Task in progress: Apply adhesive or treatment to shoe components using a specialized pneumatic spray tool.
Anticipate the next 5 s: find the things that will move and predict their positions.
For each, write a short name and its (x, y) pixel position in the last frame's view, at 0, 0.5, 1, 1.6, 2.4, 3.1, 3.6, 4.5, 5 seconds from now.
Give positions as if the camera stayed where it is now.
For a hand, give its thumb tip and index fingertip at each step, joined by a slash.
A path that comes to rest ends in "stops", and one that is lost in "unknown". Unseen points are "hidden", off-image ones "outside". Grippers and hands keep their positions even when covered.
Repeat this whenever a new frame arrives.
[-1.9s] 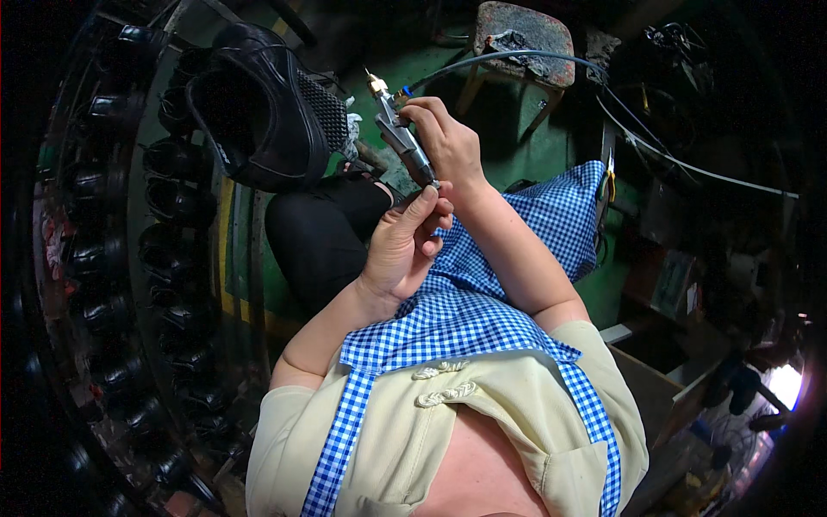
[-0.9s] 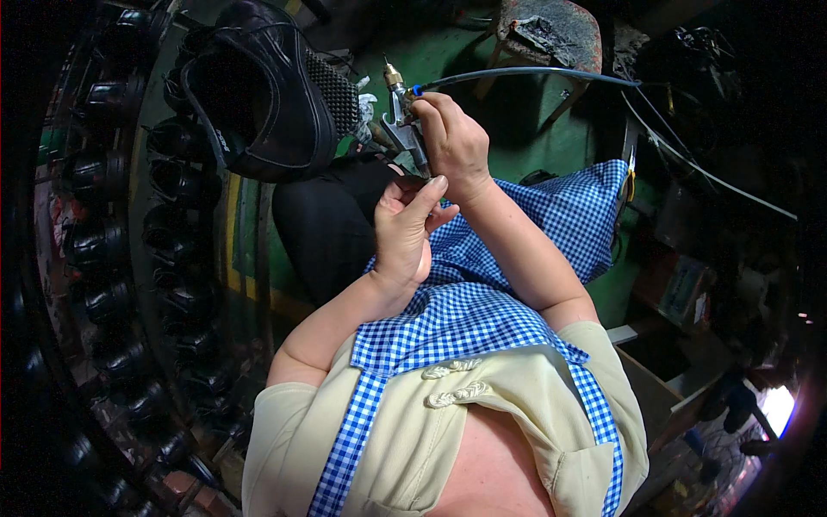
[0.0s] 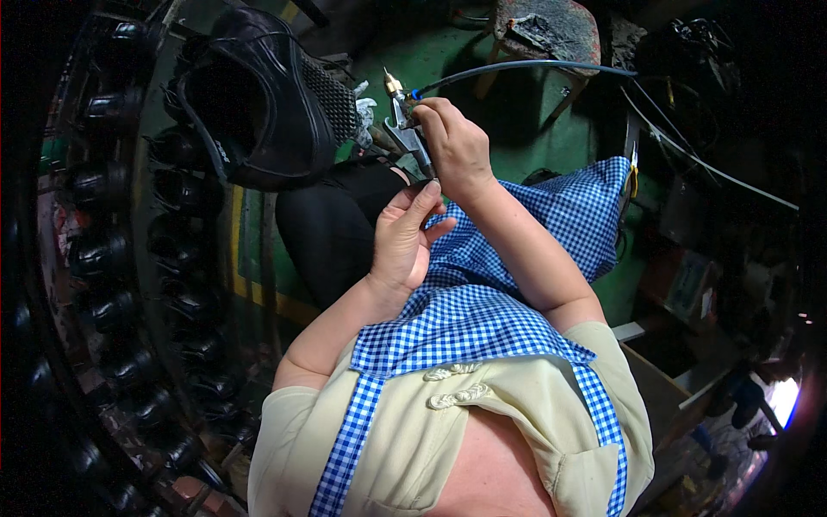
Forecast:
silver pneumatic spray gun: (407, 129) (391, 139) (434, 136) (411, 118) (428, 152) (491, 160) (470, 55) (406, 51) (462, 36)
black leather lace-up shoe: (261, 100) (261, 100) (261, 103) (264, 101) (271, 101) (337, 94) (314, 103) (301, 108) (295, 104)
left hand: (426, 188)/(435, 187) (285, 219)/(240, 180) (278, 230)/(255, 189) (286, 223)/(273, 181) (288, 210)/(291, 173) (335, 116)/(316, 98) outside outside outside
right hand: (422, 132)/(415, 110) (395, 150)/(402, 135) (420, 150)/(431, 136) (380, 141)/(401, 129) (404, 174)/(424, 150) (462, 180)/(474, 149) (435, 68)/(460, 67) (377, 63)/(398, 64) (431, 45)/(452, 46)

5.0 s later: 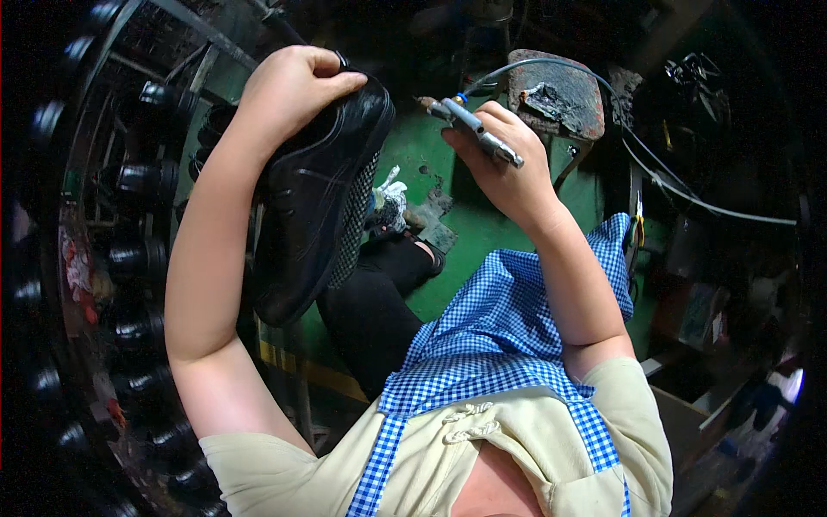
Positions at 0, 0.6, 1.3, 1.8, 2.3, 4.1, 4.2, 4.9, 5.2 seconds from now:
silver pneumatic spray gun: (473, 128) (481, 251) (469, 254) (457, 283) (462, 294) (391, 181) (390, 197) (423, 259) (449, 256)
black leather lace-up shoe: (320, 191) (346, 186) (298, 202) (290, 206) (303, 202) (292, 194) (300, 200) (300, 200) (309, 216)
left hand: (359, 84)/(331, 81) (341, 222)/(332, 204) (344, 307)/(319, 282) (311, 323)/(329, 284) (301, 298)/(350, 257) (283, 76)/(268, 54) (207, 149)/(207, 131) (286, 336)/(280, 305) (302, 334)/(312, 300)
right hand: (447, 140)/(464, 138) (464, 263)/(475, 232) (448, 271)/(458, 242) (440, 301)/(444, 268) (445, 311)/(451, 277) (377, 187)/(390, 174) (376, 200)/(387, 185) (408, 274)/(417, 255) (426, 278)/(440, 260)

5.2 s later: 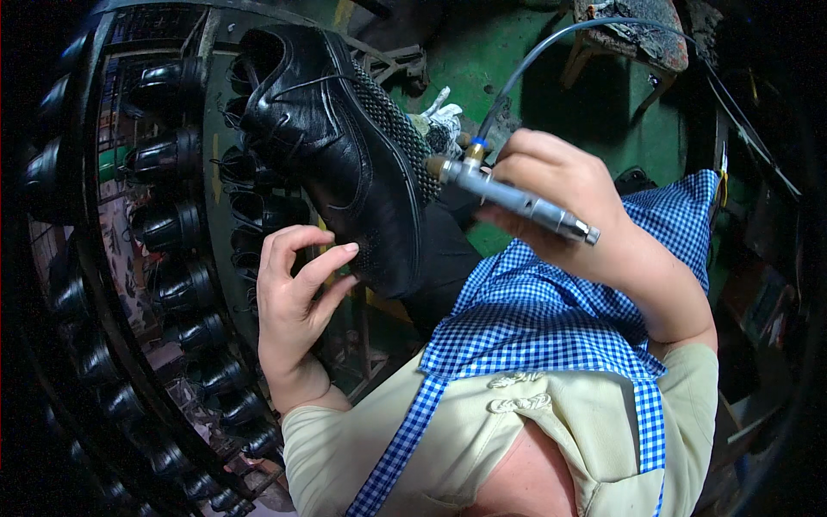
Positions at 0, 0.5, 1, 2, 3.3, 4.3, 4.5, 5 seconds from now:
silver pneumatic spray gun: (512, 199) (499, 177) (490, 176) (598, 237) (466, 82) (432, 202) (436, 216) (524, 133)
black leather lace-up shoe: (336, 155) (341, 152) (340, 154) (387, 139) (327, 112) (334, 118) (334, 117) (351, 102)
left hand: (345, 279)/(351, 246) (353, 281)/(354, 246) (358, 282)/(358, 247) (428, 210)/(443, 126) outside outside outside outside
right hand: (483, 224)/(500, 203) (473, 196)/(481, 171) (469, 194)/(472, 172) (564, 251)/(584, 216) (439, 93)/(458, 83) (419, 208)/(426, 191) (423, 225)/(427, 206) (508, 143)/(524, 124)

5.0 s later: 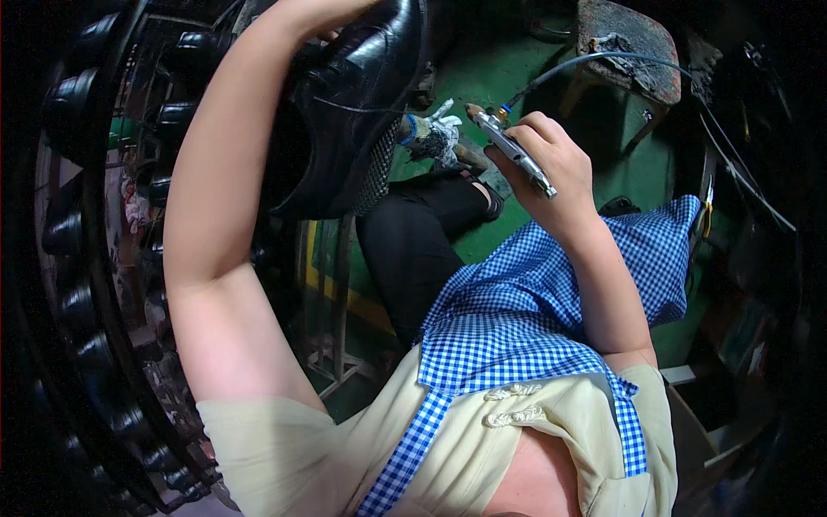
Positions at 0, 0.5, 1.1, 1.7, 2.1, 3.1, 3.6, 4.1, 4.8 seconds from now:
silver pneumatic spray gun: (510, 149) (490, 156) (499, 166) (476, 172) (474, 203) (486, 197) (476, 199) (483, 165) (458, 147)
black leather lace-up shoe: (349, 110) (341, 113) (334, 142) (335, 136) (331, 140) (333, 140) (332, 139) (329, 136) (358, 145)
left hand: outside (275, 218)/(264, 204) (367, 267)/(342, 246) (366, 271)/(339, 255) (362, 271)/(336, 256) (371, 267)/(343, 252) (366, 270)/(337, 257) (352, 270)/(325, 254) (349, 177)/(319, 112)
right hand: (495, 157)/(510, 140) (482, 166)/(491, 153) (479, 183)/(487, 169) (453, 193)/(457, 171) (447, 221)/(458, 198) (461, 221)/(467, 194) (451, 221)/(457, 193) (470, 179)/(477, 156) (461, 162)/(460, 137)

